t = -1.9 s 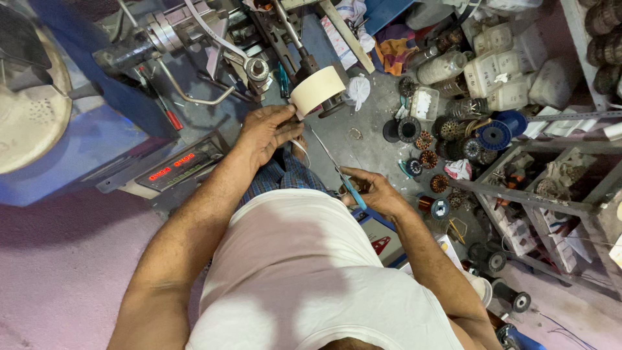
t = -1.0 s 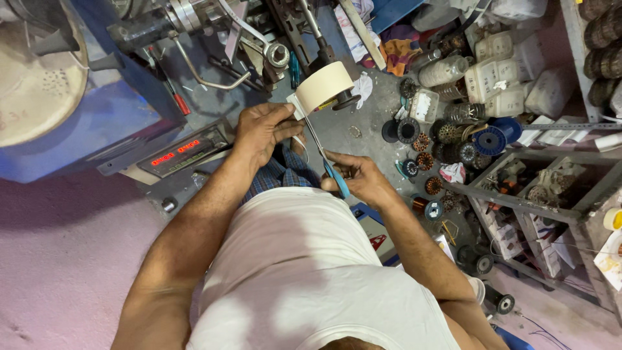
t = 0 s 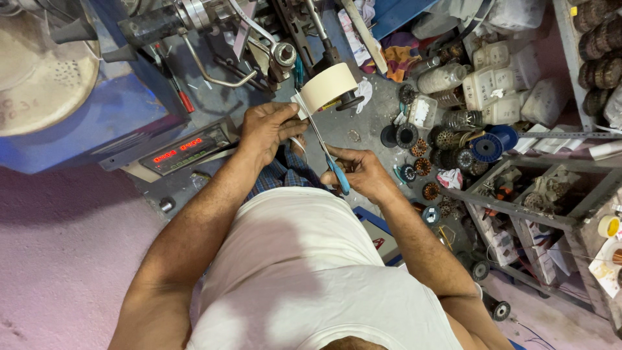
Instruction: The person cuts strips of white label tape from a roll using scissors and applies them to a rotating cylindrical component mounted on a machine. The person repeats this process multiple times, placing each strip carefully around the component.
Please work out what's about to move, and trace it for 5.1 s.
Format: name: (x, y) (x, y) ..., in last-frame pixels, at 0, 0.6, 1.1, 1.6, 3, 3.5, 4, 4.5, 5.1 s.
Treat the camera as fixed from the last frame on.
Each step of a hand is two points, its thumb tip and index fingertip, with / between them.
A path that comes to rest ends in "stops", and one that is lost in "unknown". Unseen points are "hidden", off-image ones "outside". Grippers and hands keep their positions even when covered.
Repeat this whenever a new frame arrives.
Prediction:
blue-handled scissors: (327, 156) (322, 157) (294, 143) (245, 107) (294, 79) stops
roll of white tape: (328, 87) (342, 86) stops
strip of white tape: (300, 107) (268, 123) (239, 135) (254, 115) outside outside outside outside outside
left hand: (294, 105)/(295, 110) (265, 125)/(268, 126) (236, 139)/(235, 138) (253, 125)/(244, 126) outside outside outside outside outside
right hand: (324, 180)/(322, 150) (320, 190)/(321, 151) (301, 170)/(300, 136) (257, 146)/(253, 136) outside outside outside stops

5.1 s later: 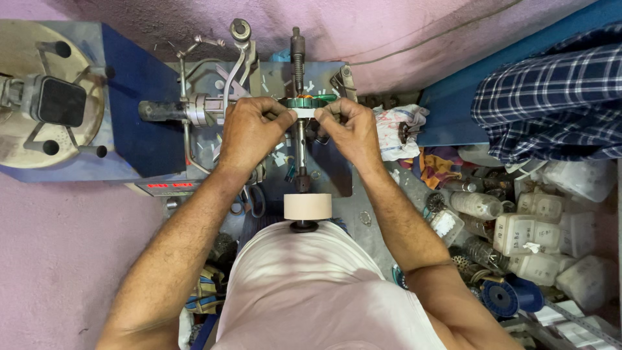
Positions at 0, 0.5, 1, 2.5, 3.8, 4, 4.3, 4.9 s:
green stator with copper windings: (304, 102) (304, 101) (306, 100) (306, 93) (294, 97) (298, 105) (305, 125) (310, 162)
threaded metal shaft: (297, 61) (297, 61) (297, 61) (297, 61) (297, 61) (297, 61) (289, 76) (283, 123)
strip of white tape: (305, 113) (304, 111) (303, 112) (300, 109) (288, 118) hidden hidden hidden
left hand: (293, 115)/(288, 119) (290, 113)/(278, 120) (291, 119)/(296, 113) (283, 112)/(295, 102) (268, 117)/(269, 87) (275, 128)/(253, 101) (329, 144)/(257, 130) (332, 179)/(258, 171)
right hand: (319, 113)/(322, 117) (320, 108)/(337, 116) (307, 119)/(308, 109) (313, 114)/(310, 105) (341, 99)/(339, 85) (342, 94)/(340, 83) (308, 110)/(291, 101) (307, 157)/(295, 152)

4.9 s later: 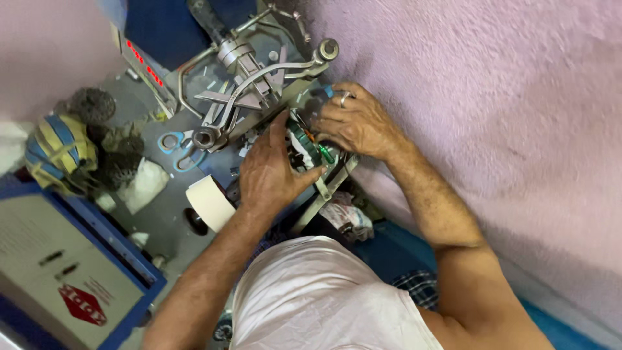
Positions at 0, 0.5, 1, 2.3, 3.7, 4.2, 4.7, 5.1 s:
green stator with copper windings: (304, 146) (296, 163) (284, 150) (261, 178) (242, 187) (269, 179) (280, 171) (282, 164)
threaded metal shaft: (319, 99) (309, 135) (330, 134) (292, 142) (289, 154) (306, 153) (313, 153) (318, 146)
left hand: (323, 171)/(281, 111) (313, 189)/(266, 133) (275, 167)/(261, 136) (275, 190)/(255, 171) (260, 206)/(246, 191) (277, 196)/(257, 164) (280, 189)/(259, 159) (285, 181)/(263, 149)
right hand: (319, 139)/(315, 127) (321, 151)/(316, 138) (310, 178)/(310, 170) (300, 148)/(294, 134) (301, 163)/(298, 147) (312, 161)/(313, 147) (319, 162)/(321, 147) (325, 155)/(325, 140)

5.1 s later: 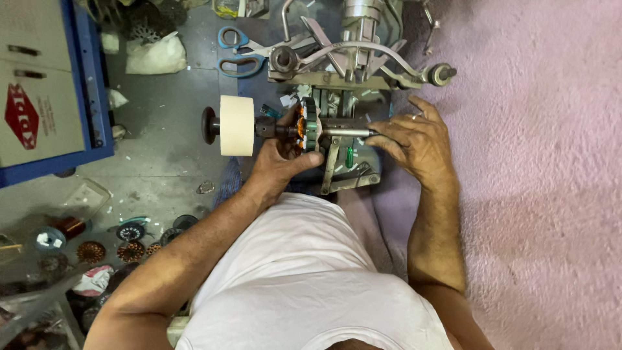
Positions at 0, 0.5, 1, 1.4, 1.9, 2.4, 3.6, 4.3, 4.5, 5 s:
blue-handled scissors: (255, 51) (255, 51) (255, 51) (255, 51) (255, 51) (255, 51) outside (318, 66) (336, 56) (373, 32)
roll of white tape: (237, 125) (237, 125) (237, 125) (438, 78) (459, 25) (474, 36) (452, 56) (462, 53) (463, 50) (465, 44)
green stator with copper windings: (308, 124) (491, 53) stops
threaded metal shaft: (367, 133) (457, 153) (599, 7) (599, 7) (599, 7) (599, 7) (599, 7) hidden hidden hidden
left hand: (320, 160)/(301, 107) (379, 250)/(383, 200) (393, 120)/(378, 127) (381, 8)/(376, 40) (409, 21)/(395, 23) (406, 18)/(398, 20) (396, 16)/(389, 14) (402, 13)/(395, 17) stops
right hand: (368, 143)/(375, 126) (460, 163)/(472, 148) (430, 179)/(481, 162) (399, 118)/(439, 98) (408, 91)/(447, 70) (421, 90)/(462, 71) (335, 4)/(344, 9) (266, 75)/(299, 73) (283, 69)/(315, 71) (318, 46)/(343, 55)

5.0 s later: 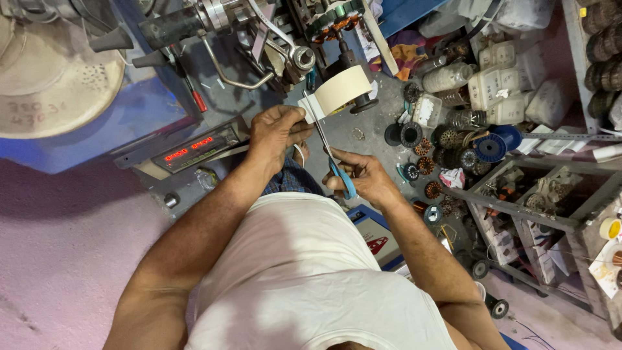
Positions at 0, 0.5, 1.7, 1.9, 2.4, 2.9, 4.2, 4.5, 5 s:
blue-handled scissors: (330, 158) (331, 157) (311, 155) (324, 152) (329, 168) (335, 166) (343, 169) (356, 171) (348, 171)
strip of white tape: (307, 110) (307, 111) hidden hidden hidden hidden hidden (231, 132) (231, 132)
left hand: (300, 111)/(300, 115) (301, 112)/(301, 116) (255, 181)/(252, 156) (243, 187)/(250, 164) (239, 194)/(239, 181) (257, 182)/(254, 168) (267, 139)/(261, 131) (301, 106)/(307, 112) (301, 107)/(303, 111)
right hand: (330, 184)/(328, 152) (330, 184)/(327, 152) (297, 177)/(298, 134) (307, 176)/(312, 133) (312, 193)/(313, 151) (315, 193)/(316, 150) (336, 200)/(334, 157) (352, 208)/(352, 163) (349, 208)/(348, 165)

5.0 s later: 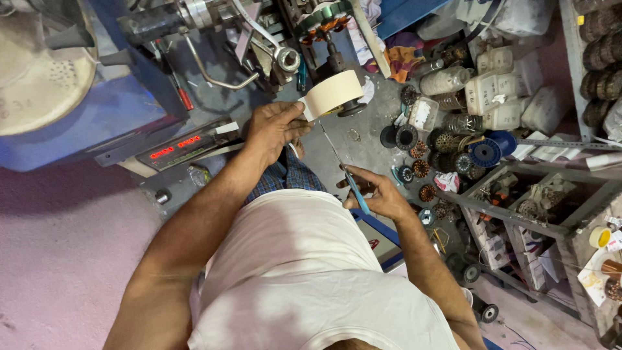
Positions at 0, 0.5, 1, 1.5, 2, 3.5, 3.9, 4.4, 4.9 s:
blue-handled scissors: (345, 171) (332, 158) (330, 156) (330, 156) (330, 156) (326, 172) (389, 95) (373, 73) (391, 81)
strip of white tape: hidden (306, 108) (306, 109) (307, 110) (306, 110) hidden (234, 143) stops
left hand: (300, 105)/(302, 110) (300, 104)/(303, 110) (299, 105)/(302, 111) (300, 105)/(303, 111) (299, 106)/(301, 111) (246, 145)/(241, 139) (289, 131)/(282, 125) (306, 109)/(306, 115) (301, 111)/(302, 115)
right hand: (345, 208)/(345, 166) (331, 184)/(331, 150) (326, 181)/(329, 150) (326, 182)/(329, 150) (326, 184)/(328, 151) (323, 203)/(322, 158) (352, 109)/(401, 71) (339, 97)/(375, 63) (354, 111)/(394, 68)

